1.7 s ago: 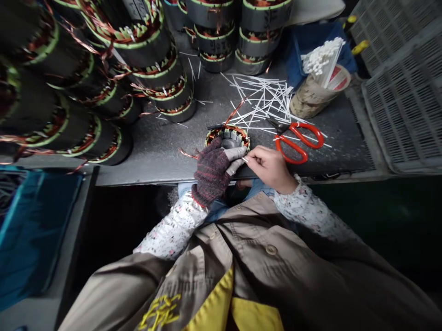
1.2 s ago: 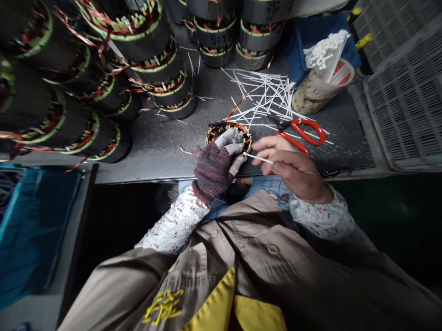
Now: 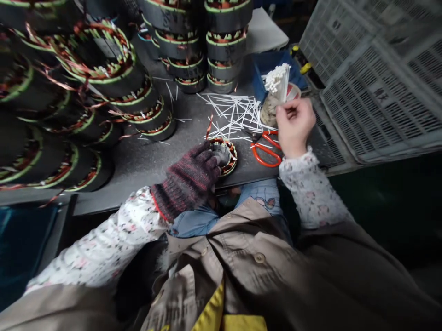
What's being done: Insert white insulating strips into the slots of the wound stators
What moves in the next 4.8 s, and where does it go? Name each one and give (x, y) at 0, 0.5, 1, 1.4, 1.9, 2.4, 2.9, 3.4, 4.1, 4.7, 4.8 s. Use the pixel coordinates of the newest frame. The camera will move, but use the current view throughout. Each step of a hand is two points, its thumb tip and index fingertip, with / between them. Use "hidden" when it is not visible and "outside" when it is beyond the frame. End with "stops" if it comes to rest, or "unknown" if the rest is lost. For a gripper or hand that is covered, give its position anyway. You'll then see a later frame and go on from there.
copper-wound stator: (220, 157) (208, 156) (208, 156) (208, 156) (207, 156) (206, 156) (207, 158) (205, 157) (213, 159) stops
red-handled scissors: (266, 147) (266, 147) (266, 147) (266, 147) (266, 147) (266, 147) (266, 147) (266, 147) (266, 147) (248, 164) (243, 162)
white insulating strip: (284, 95) (284, 99) (235, 177) (233, 176) (223, 168) (222, 170) (223, 172) (229, 169) (241, 159) hidden hidden
left hand: (223, 176)/(226, 174) (225, 173)/(219, 170) (225, 173)/(219, 152) (225, 173)/(217, 148) unknown
right hand: (272, 111)/(274, 114) (274, 121)/(270, 119) (246, 183)/(249, 194) (247, 177)/(250, 189) (224, 168)/(226, 175) (224, 168)/(229, 178) (222, 169)/(230, 176) (239, 177)/(237, 192) (247, 151)/(249, 150) (242, 158)/(237, 143) (239, 156)/(235, 142)

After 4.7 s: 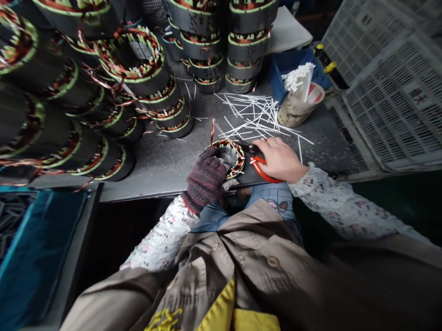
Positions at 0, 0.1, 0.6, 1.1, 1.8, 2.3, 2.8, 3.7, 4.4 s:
copper-wound stator: (227, 159) (227, 159) (227, 158) (225, 158) (218, 157) outside (94, 48) (38, 71) (38, 71)
red-handled scissors: (264, 164) (259, 162) (268, 165) (276, 175) (272, 152) (281, 132) stops
stack of wound stators: (157, 99) (157, 99) (157, 99) (157, 99) (157, 99) (167, 112) (148, 123) (118, 129) (118, 129)
stack of wound stators: (202, 48) (202, 48) (202, 48) (202, 48) (202, 48) (202, 48) (202, 48) (190, 23) (186, 22)
left hand: (238, 183)/(229, 171) (237, 182)/(229, 171) (239, 181)/(229, 170) (238, 181)/(233, 167) (239, 173)/(228, 159) (149, 40)/(122, 32) (133, 87)/(113, 75) (199, 170)/(193, 156) (197, 170)/(193, 161)
right hand: (257, 158)/(253, 143) (255, 156)/(250, 142) (258, 161)/(254, 147) (267, 174)/(257, 162) (262, 149)/(258, 133) (198, 134)/(194, 108) (170, 141)/(170, 112) (206, 79)/(210, 85) (206, 84)/(210, 90)

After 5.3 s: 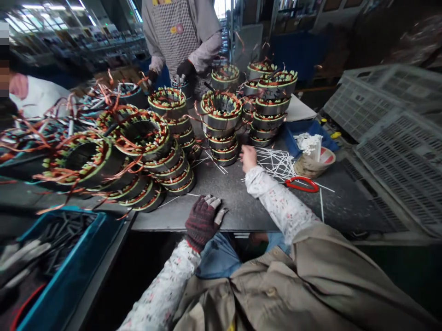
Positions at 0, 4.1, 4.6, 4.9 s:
white insulating strip: hidden hidden (318, 149) (312, 170)
left hand: (223, 210)/(221, 201) (258, 209)/(255, 204) (259, 213)/(256, 207) (261, 216)/(256, 197)

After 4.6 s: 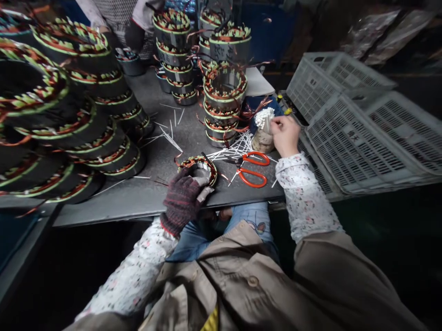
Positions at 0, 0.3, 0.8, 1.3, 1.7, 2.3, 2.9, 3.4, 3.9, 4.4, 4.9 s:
copper-wound stator: (198, 175) (198, 175) (197, 175) (198, 175) (197, 175) (198, 175) (206, 177) (210, 175) (213, 178) (206, 177) (205, 178)
white insulating strip: (271, 123) (259, 140) (221, 197) (214, 189) (215, 189) (220, 189) (216, 177) (236, 173) (239, 170) (229, 157) (227, 158)
white insulating strip: hidden hidden hidden hidden hidden hidden hidden hidden (270, 124) (236, 181) (221, 186)
left hand: (212, 189)/(210, 183) (216, 191)/(209, 172) (214, 191)/(206, 168) (208, 186)/(212, 182) (210, 188)/(214, 182) (210, 188)/(213, 182) (222, 196)/(215, 175) (207, 192)/(206, 191) (212, 199)/(213, 191) (217, 193)/(215, 187) (221, 194)/(212, 168)
right hand: (271, 122)/(270, 123) (261, 161)/(260, 161) (231, 209)/(228, 214) (216, 188)/(217, 196) (216, 188)/(218, 196) (220, 191)/(225, 203) (229, 160)/(225, 174) (215, 194)/(215, 195) (263, 127)/(267, 129) (239, 210)/(234, 212) (232, 200)/(230, 206)

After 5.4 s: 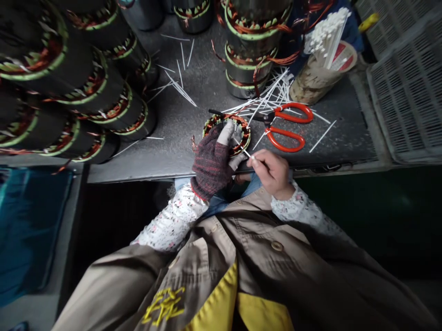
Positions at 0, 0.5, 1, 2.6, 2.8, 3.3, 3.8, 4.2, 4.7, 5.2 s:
copper-wound stator: (227, 135) (226, 136) (227, 135) hidden (239, 136) (228, 135) stops
white insulating strip: (258, 109) (258, 107) (260, 103) hidden (270, 84) (236, 77) (237, 78) (236, 78) (237, 78) (239, 80)
white insulating strip: (244, 150) (244, 151) (253, 155) hidden (290, 117) (270, 98) hidden hidden hidden hidden
white insulating strip: hidden hidden hidden (256, 170) (254, 172) (252, 165) (246, 154) (246, 154) (248, 156) (254, 155)
left hand: (244, 153)/(236, 122) (240, 150)/(246, 144) (237, 152)/(242, 145) unknown
right hand: (255, 162)/(253, 170) (245, 150)/(247, 159) (256, 165)/(256, 178) (270, 188)/(266, 196) (269, 186)/(264, 196) (267, 175)/(260, 185) (251, 152)/(246, 161) (247, 151)/(250, 162) (267, 154)/(267, 170) (270, 162)/(262, 177)

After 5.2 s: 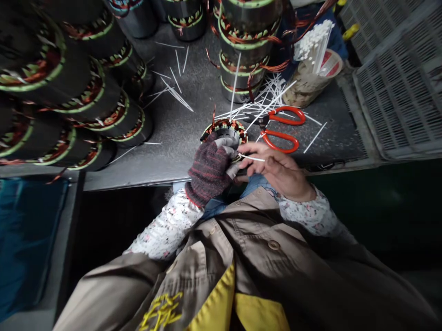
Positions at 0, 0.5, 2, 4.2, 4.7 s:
red-handled scissors: (276, 126) (276, 126) (277, 161) (293, 128) (293, 128)
copper-wound stator: (225, 140) (226, 143) (225, 144) (176, 103) (176, 103)
copper-wound stator: hidden outside outside outside (220, 140)
white insulating strip: (235, 86) (243, 93) hidden hidden hidden
white insulating strip: (252, 158) (277, 122) hidden hidden hidden
white insulating strip: hidden hidden hidden (322, 54) (251, 160)
left hand: (241, 160)/(237, 155) (242, 165)/(232, 161) (240, 166)/(230, 153) (252, 196)/(257, 194) (238, 156)/(235, 148)
right hand: (268, 164)/(261, 179) (251, 139)/(255, 148) (265, 162)/(264, 144) (316, 74)/(317, 72) (270, 187)/(263, 191)

